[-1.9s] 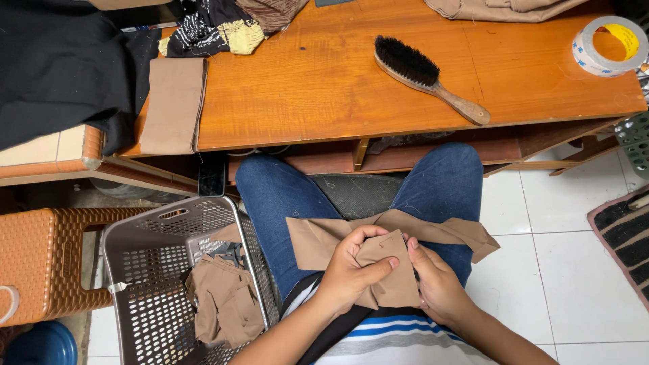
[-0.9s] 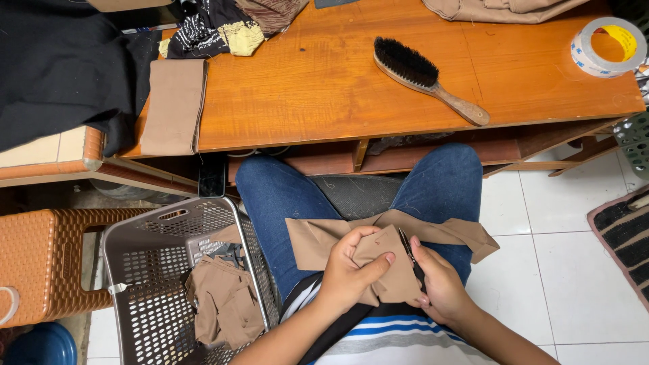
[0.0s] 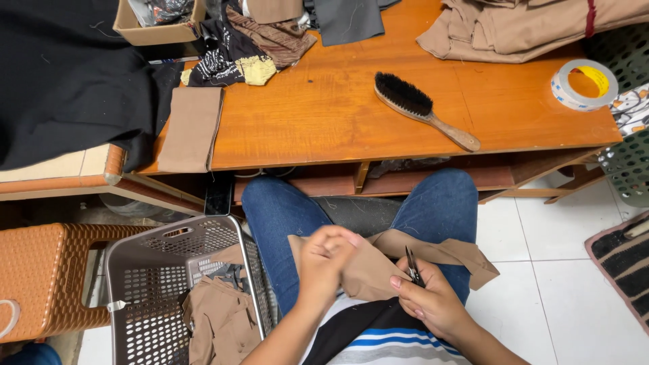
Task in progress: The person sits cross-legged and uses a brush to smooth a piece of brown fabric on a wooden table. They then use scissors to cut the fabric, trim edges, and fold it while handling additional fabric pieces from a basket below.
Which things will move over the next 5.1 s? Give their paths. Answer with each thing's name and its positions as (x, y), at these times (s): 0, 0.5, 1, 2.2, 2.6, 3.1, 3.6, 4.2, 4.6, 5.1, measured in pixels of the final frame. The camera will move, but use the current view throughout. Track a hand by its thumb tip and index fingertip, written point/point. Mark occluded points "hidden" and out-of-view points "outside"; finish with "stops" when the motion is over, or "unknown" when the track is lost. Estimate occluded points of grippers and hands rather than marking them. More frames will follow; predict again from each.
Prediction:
long brown fabric strip: (370, 269) (374, 254) (367, 253) (364, 234) (367, 245) (349, 237) (336, 236) (352, 247) (353, 251) (347, 244)
small black thread snips: (414, 270) (412, 268) (427, 248) (431, 231) (435, 235) (434, 240) (445, 247) (422, 244) (433, 236) (417, 250)
left hand: (356, 241)/(353, 240) (402, 326)/(402, 247) (348, 243)/(377, 244) (361, 263)/(356, 221) (352, 252)/(343, 272) (326, 233)/(331, 256) (308, 217)/(328, 230) (341, 250)/(344, 231) (367, 259)/(379, 241) (362, 249)/(357, 230)
right hand: (392, 278)/(401, 279) (394, 270)/(394, 276) (389, 261)/(400, 239) (397, 232)/(428, 239) (401, 236)/(431, 245) (408, 234)/(430, 248) (428, 242)/(447, 253) (383, 254)/(415, 259) (394, 242)/(427, 253) (378, 257)/(410, 265)

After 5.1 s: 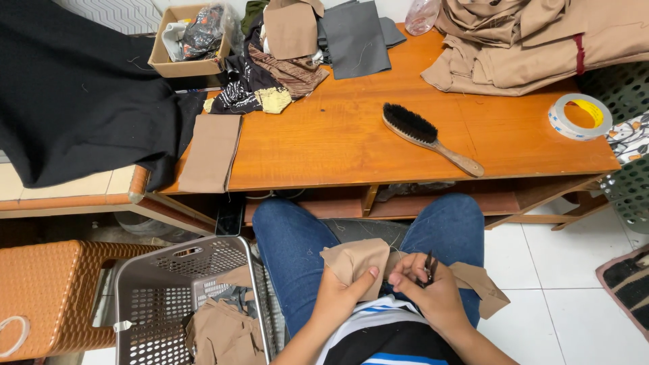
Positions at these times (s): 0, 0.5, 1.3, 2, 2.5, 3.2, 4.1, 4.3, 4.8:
long brown fabric strip: (360, 263) (363, 265) (360, 267) (340, 257) (356, 265) (357, 263) (350, 265) stops
small black thread snips: (428, 270) (426, 266) (425, 268) (443, 246) (424, 261) (433, 262) (396, 292) (408, 285) (439, 274)
left hand: (375, 268)/(369, 249) (377, 273)/(377, 255) (381, 275)/(380, 260) (330, 245)/(350, 252) (363, 271)/(349, 287) (372, 275)/(367, 274) (375, 271)/(377, 265) (372, 271)/(376, 265) (372, 269)/(368, 250)
right hand: (390, 276)/(422, 284) (392, 276)/(419, 280) (390, 276)/(419, 284) (420, 244)/(437, 256) (395, 268)/(414, 273) (403, 266)/(424, 273) (396, 272)/(392, 299) (415, 260)/(396, 286) (453, 250)/(434, 274)

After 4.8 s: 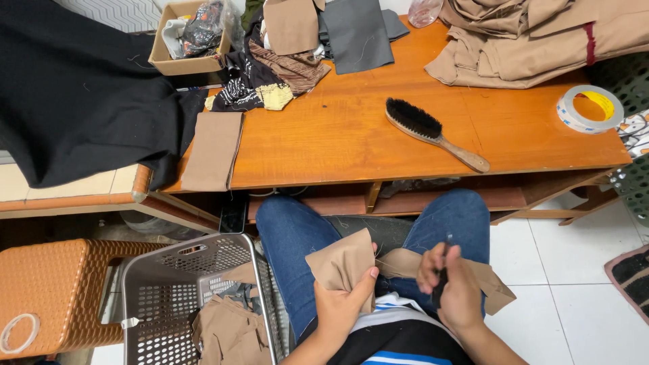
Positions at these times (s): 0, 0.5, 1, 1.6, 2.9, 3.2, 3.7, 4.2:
long brown fabric strip: (348, 262) (352, 263) (359, 265) (359, 266) (339, 266) (315, 255) (323, 244) (348, 175)
small black thread snips: (442, 272) (397, 290) (397, 289) (397, 290) (397, 262) (408, 259) (460, 242) (460, 236)
left hand: (374, 267)/(370, 248) (376, 270)/(376, 260) (384, 277)/(382, 261) (386, 276)/(383, 262) (274, 246)/(268, 223) (154, 244)/(158, 217) (156, 217)/(170, 198) (250, 103)/(239, 93)
right hand: (456, 247)/(437, 272) (399, 275)/(398, 307) (399, 271)/(398, 306) (398, 272)/(399, 305) (381, 277)/(383, 259) (399, 263)/(408, 263) (428, 264)/(458, 253) (438, 246)/(460, 238)

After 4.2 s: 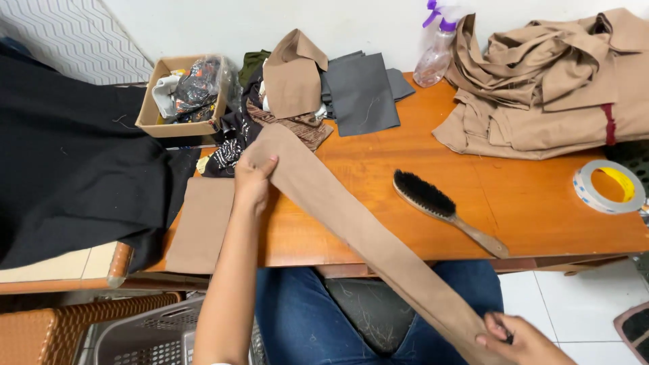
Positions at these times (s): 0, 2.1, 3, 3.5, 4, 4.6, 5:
long brown fabric strip: (380, 246) (400, 249) (427, 244) (432, 236) (428, 236) (423, 247) (420, 258)
small black thread snips: (504, 331) hidden (493, 227) (474, 271) (475, 256) (478, 240) (479, 230)
wooden brush with black bristles: (443, 211) (397, 128) (452, 222) (440, 282) (445, 279) (523, 159) (440, 233)
left hand: (277, 156)/(265, 140) (396, 312)/(414, 299) (402, 286)/(408, 269) (398, 298)/(406, 281) (390, 294)/(397, 276) (386, 295)/(392, 279) (384, 298)/(396, 286)
right hand: (476, 337)/(504, 335) (388, 162)/(416, 141) (475, 231)/(473, 231) (455, 288)/(471, 275) (460, 286)/(478, 278) (516, 177)/(536, 181) (474, 234)/(471, 234)

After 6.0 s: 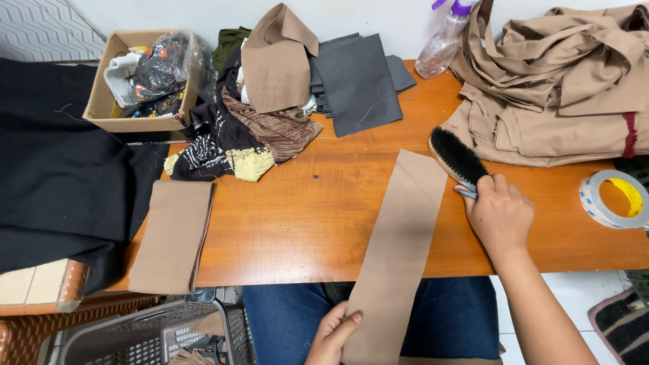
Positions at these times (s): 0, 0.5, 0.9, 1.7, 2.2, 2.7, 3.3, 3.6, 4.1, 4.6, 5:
long brown fabric strip: (393, 272) (398, 275) (389, 280) (306, 275) (294, 299) (291, 299) (293, 299) (295, 296) (327, 293) (304, 205) (320, 193)
small black thread snips: (465, 191) (464, 222) (432, 234) (375, 290) (412, 273) (400, 233) (414, 226) (465, 217) (454, 244) (414, 339) (434, 335)
wooden brush with black bristles: (465, 170) (472, 182) stops
left hand: (360, 316)/(369, 305) (365, 337)/(375, 329) (374, 343)/(376, 314) (259, 303)/(236, 306) (370, 257)/(353, 221) (368, 256)/(348, 216) (365, 256)/(350, 232) (353, 236)/(345, 223) (337, 215)/(332, 213) (207, 88)/(202, 104) (205, 42)/(197, 49)
right hand: (461, 186)/(488, 195) (452, 206)/(460, 215) (415, 232)/(433, 239) (364, 275)/(385, 276) (391, 264)/(404, 271) (397, 229)/(390, 232) (419, 230)/(409, 226) (456, 197)/(444, 209) (429, 231)/(422, 242) (387, 341)/(421, 339) (410, 329)/(437, 331)

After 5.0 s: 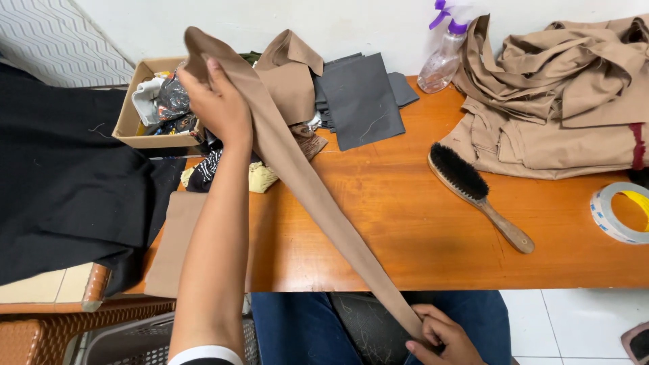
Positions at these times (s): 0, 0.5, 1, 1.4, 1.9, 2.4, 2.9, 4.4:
long brown fabric strip: (319, 203) (326, 210) (321, 213) (344, 240) (369, 252) (372, 244) (382, 254) (369, 244)
small black thread snips: (436, 348) (443, 346) (425, 336) (451, 336) (455, 346) (493, 277) (480, 230) (440, 266)
wooden brush with black bristles: (475, 194) (475, 194) (475, 194) (475, 194) (475, 194) (475, 194) (459, 207) (404, 249)
left hand: (215, 67)/(209, 73) (296, 179)/(269, 163) (298, 194)/(291, 196) (322, 207)/(330, 194) (345, 207)/(347, 189) (326, 176)/(305, 166) (368, 243)/(355, 172) (359, 246)/(320, 169)
right hand: (411, 341)/(439, 343) (413, 332)/(443, 347) (397, 316)/(423, 337) (415, 337)/(444, 347) (418, 350)/(450, 355) (469, 257)/(490, 280) (464, 228)/(469, 234) (420, 263)/(436, 271)

